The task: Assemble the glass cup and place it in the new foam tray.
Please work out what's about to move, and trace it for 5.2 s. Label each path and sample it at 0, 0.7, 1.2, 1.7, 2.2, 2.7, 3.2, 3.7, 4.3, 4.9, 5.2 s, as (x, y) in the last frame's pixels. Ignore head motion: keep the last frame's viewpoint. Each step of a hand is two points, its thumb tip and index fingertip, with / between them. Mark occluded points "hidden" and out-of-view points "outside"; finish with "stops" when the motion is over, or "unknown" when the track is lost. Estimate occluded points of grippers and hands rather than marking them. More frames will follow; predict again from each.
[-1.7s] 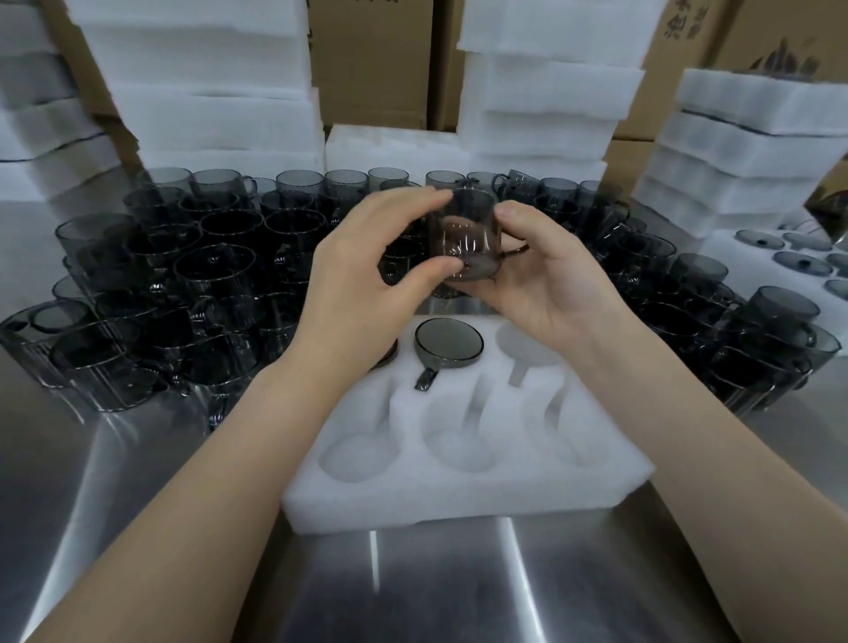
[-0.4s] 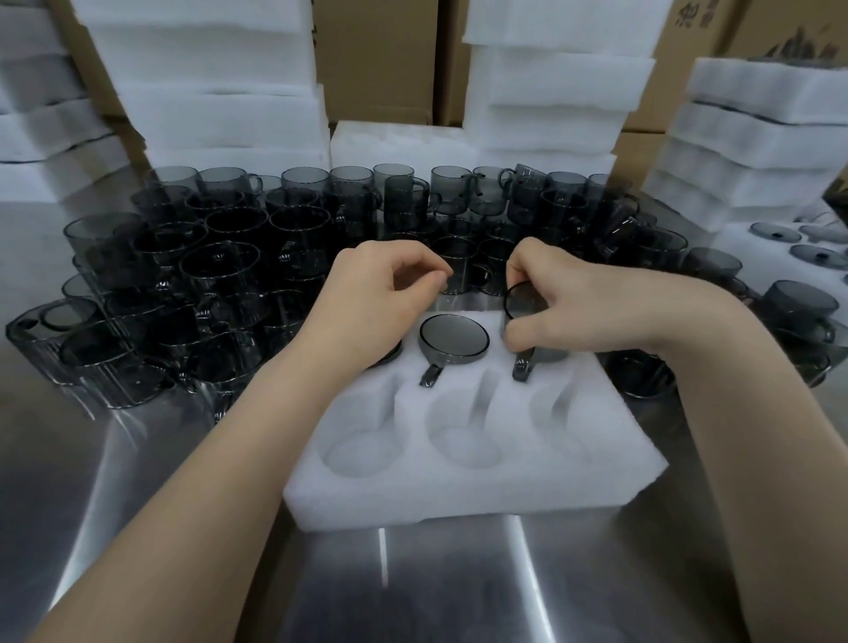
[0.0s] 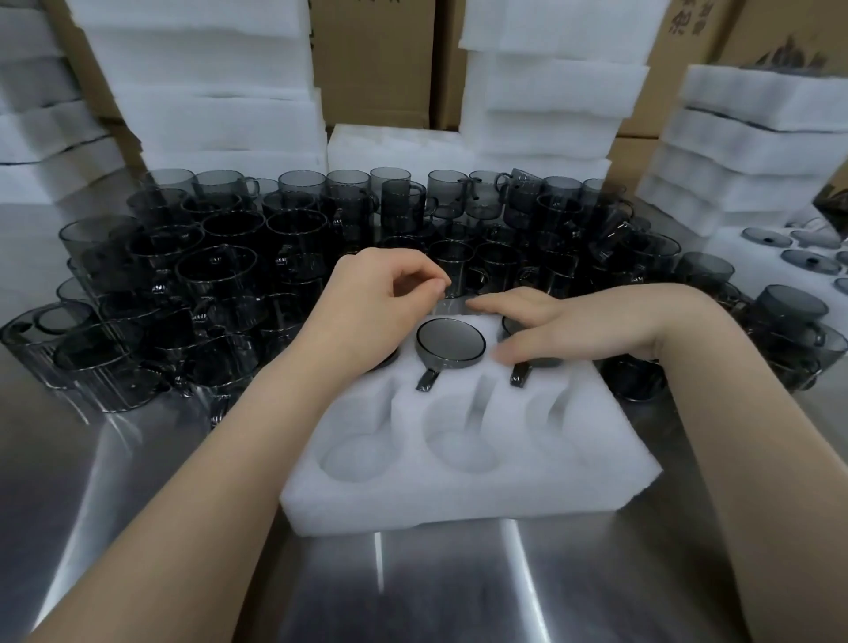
smoky glass cup with handle: (651, 257) (651, 257) (625, 247) (626, 222) (433, 262) (434, 264) (447, 263) (429, 244) (428, 249) (423, 234) (438, 249)
left hand: (434, 281)/(451, 286) (443, 289)/(456, 298) (440, 287)/(454, 297) (443, 287)/(457, 292) (479, 307)/(446, 211) (464, 306)/(453, 224) (474, 312)/(476, 210) (463, 277)/(440, 219) (453, 285)/(431, 223) (457, 266)/(428, 219) (460, 283)/(455, 217)
right hand: (479, 355)/(457, 305) (469, 326)/(464, 289) (599, 259)/(601, 231) (635, 227)/(604, 192) (445, 238)/(419, 204) (429, 275)/(422, 239) (464, 215)/(450, 243) (438, 256)/(429, 229) (434, 205)/(440, 237) (439, 243)/(425, 215) (416, 257)/(448, 223)

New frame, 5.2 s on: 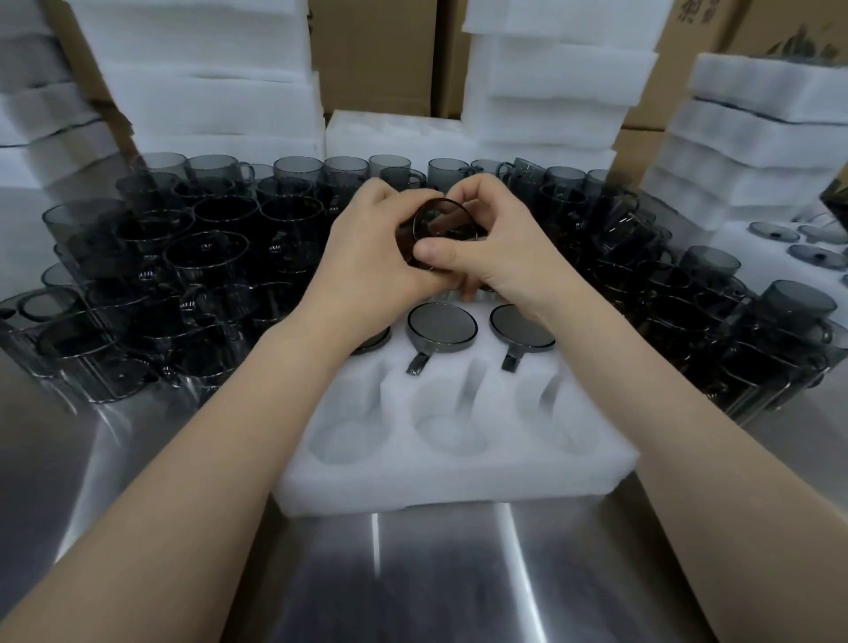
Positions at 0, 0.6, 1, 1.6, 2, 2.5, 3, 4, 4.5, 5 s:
smoky glass cup with handle: (437, 236) (420, 209) (445, 240) (426, 217) (444, 231) (430, 199) (423, 208) (438, 205) (435, 220) (448, 215)
left hand: (460, 273)/(456, 204) (445, 248)/(412, 177) (450, 286)/(452, 199) (452, 260)/(437, 191) (460, 277)/(444, 191) (449, 236)/(423, 154) (428, 186)/(428, 209) (448, 199)/(442, 186) (476, 254)/(452, 170) (457, 268)/(445, 175)
right hand: (414, 245)/(448, 211) (456, 192)/(421, 194) (427, 224)/(457, 209) (442, 227)/(434, 183) (459, 190)/(463, 208) (477, 170)/(478, 229) (478, 170)/(457, 206) (467, 175)/(436, 185) (443, 194)/(444, 160) (473, 169)/(426, 186)

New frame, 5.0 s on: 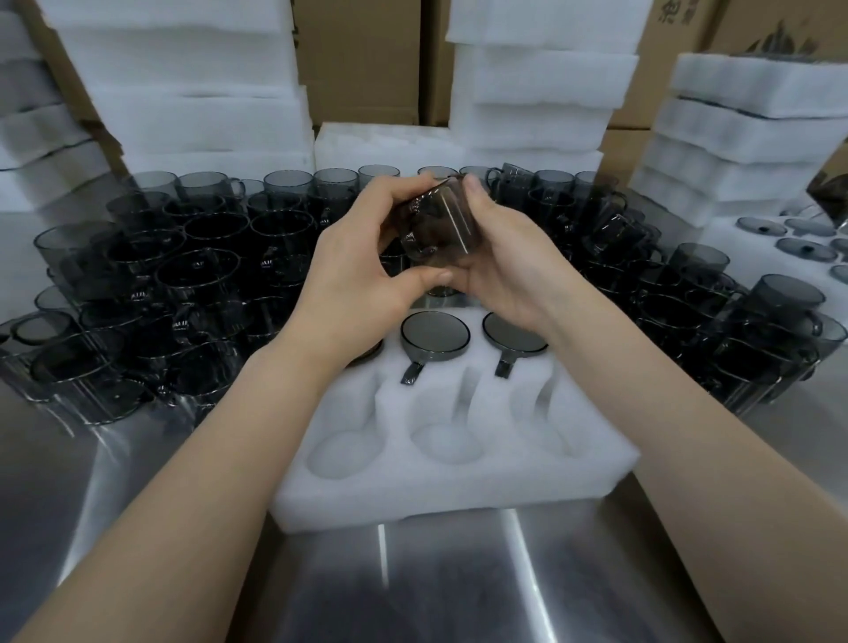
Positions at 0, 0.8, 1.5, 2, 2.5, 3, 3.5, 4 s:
smoky glass cup with handle: (436, 224) (444, 230) (438, 233) (443, 236) (416, 242) (402, 231) (413, 242) (415, 238)
left hand: (447, 276)/(431, 185) (431, 285)/(432, 197) (455, 282)/(438, 187) (464, 271)/(444, 175) (446, 258)/(425, 207) (446, 246)/(409, 192) (438, 261)/(426, 217) (442, 263)/(437, 200)
right hand: (459, 178)/(414, 196) (454, 182)/(408, 206) (457, 194)/(425, 189) (455, 196)/(441, 190) (422, 206)/(414, 216) (429, 228)/(402, 182) (430, 210)/(426, 209) (438, 204)/(422, 200)

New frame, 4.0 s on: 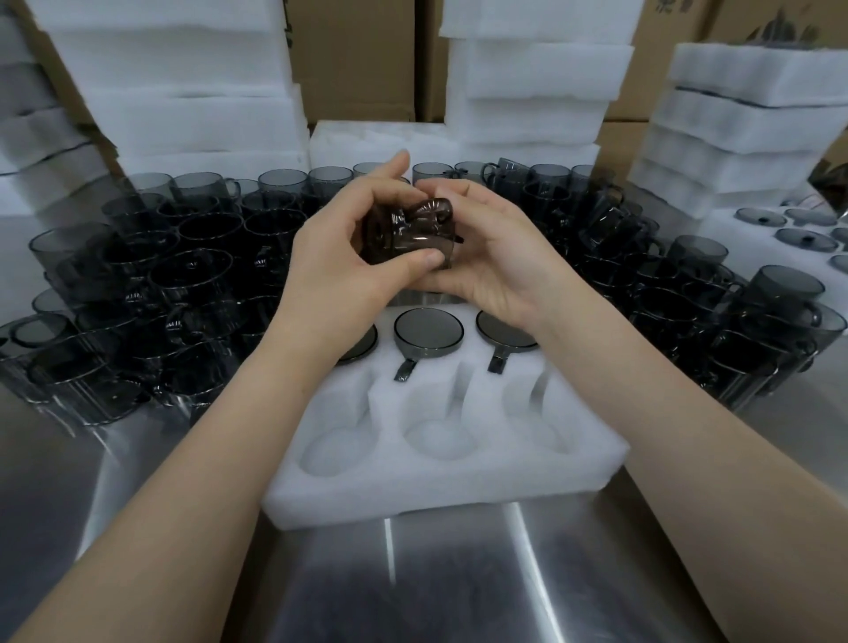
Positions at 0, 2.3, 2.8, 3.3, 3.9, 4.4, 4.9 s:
smoky glass cup with handle: (405, 235) hidden (334, 425) stops
smoky glass cup with handle: (545, 203) (545, 203) (545, 203) (535, 202) (410, 234) (413, 248) (408, 243)
left hand: (434, 259)/(426, 196) (367, 235)/(394, 249) (376, 251)/(404, 265) (376, 253)/(400, 268) (454, 288)/(394, 177) (435, 288)/(427, 206) (430, 286)/(414, 186)

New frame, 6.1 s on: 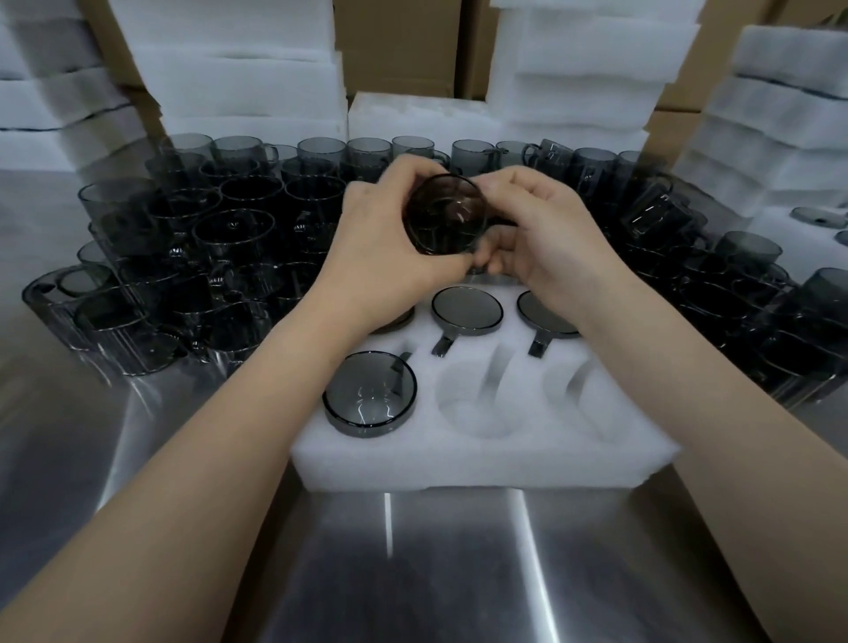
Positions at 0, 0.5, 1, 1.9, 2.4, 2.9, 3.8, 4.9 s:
smoky glass cup with handle: (444, 215) (448, 216) (466, 232) (445, 195) (428, 188) (437, 197) (435, 197) (451, 208)
left hand: (479, 258)/(453, 185) (464, 269)/(451, 185) (481, 282)/(480, 191) (463, 244)/(440, 175) (454, 184)/(433, 188) (464, 213)/(437, 190) (459, 192)/(431, 173) (490, 243)/(475, 152)
right hand: (481, 185)/(472, 194) (462, 202)/(455, 178) (475, 174)/(484, 207) (480, 166)/(480, 206) (477, 179)/(468, 208) (493, 143)/(513, 222) (479, 180)/(474, 184) (466, 172)/(445, 168)

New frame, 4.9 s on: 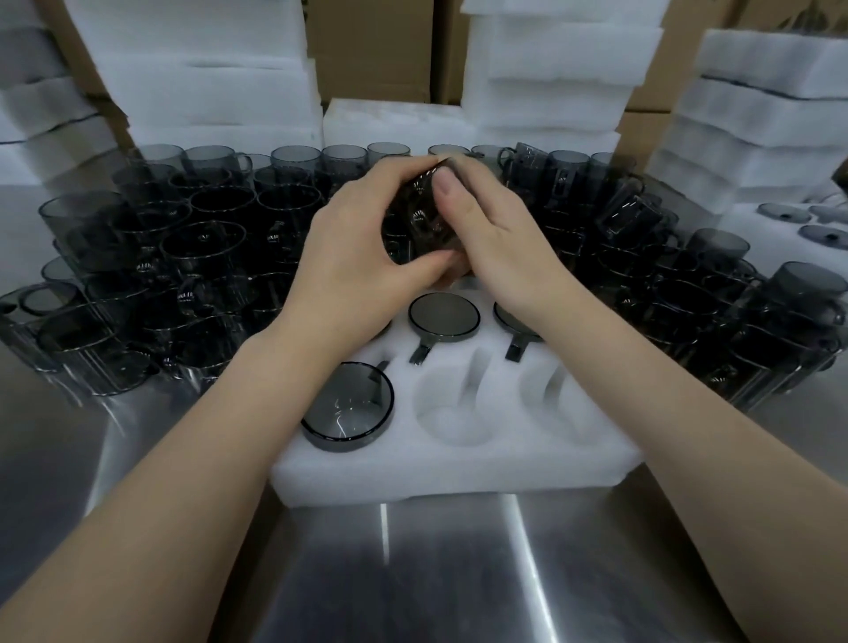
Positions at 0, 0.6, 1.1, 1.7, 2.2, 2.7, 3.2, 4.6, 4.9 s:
smoky glass cup with handle: (423, 216) (433, 212) (454, 222) (440, 216) (449, 217) (446, 221) (410, 187) (456, 392) (453, 395)
left hand: (463, 250)/(445, 159) (467, 267)/(432, 171) (466, 277)/(464, 161) (467, 261)/(444, 151) (460, 275)/(443, 148) (465, 279)/(440, 144) (404, 186)/(383, 142) (389, 211)/(402, 214) (392, 215)/(405, 220)
right hand: (438, 179)/(417, 175) (461, 150)/(407, 196) (467, 152)/(418, 186) (462, 151)/(414, 196) (459, 156)/(399, 182) (452, 157)/(449, 192) (412, 227)/(425, 156) (413, 442)/(433, 359) (416, 464)/(434, 371)

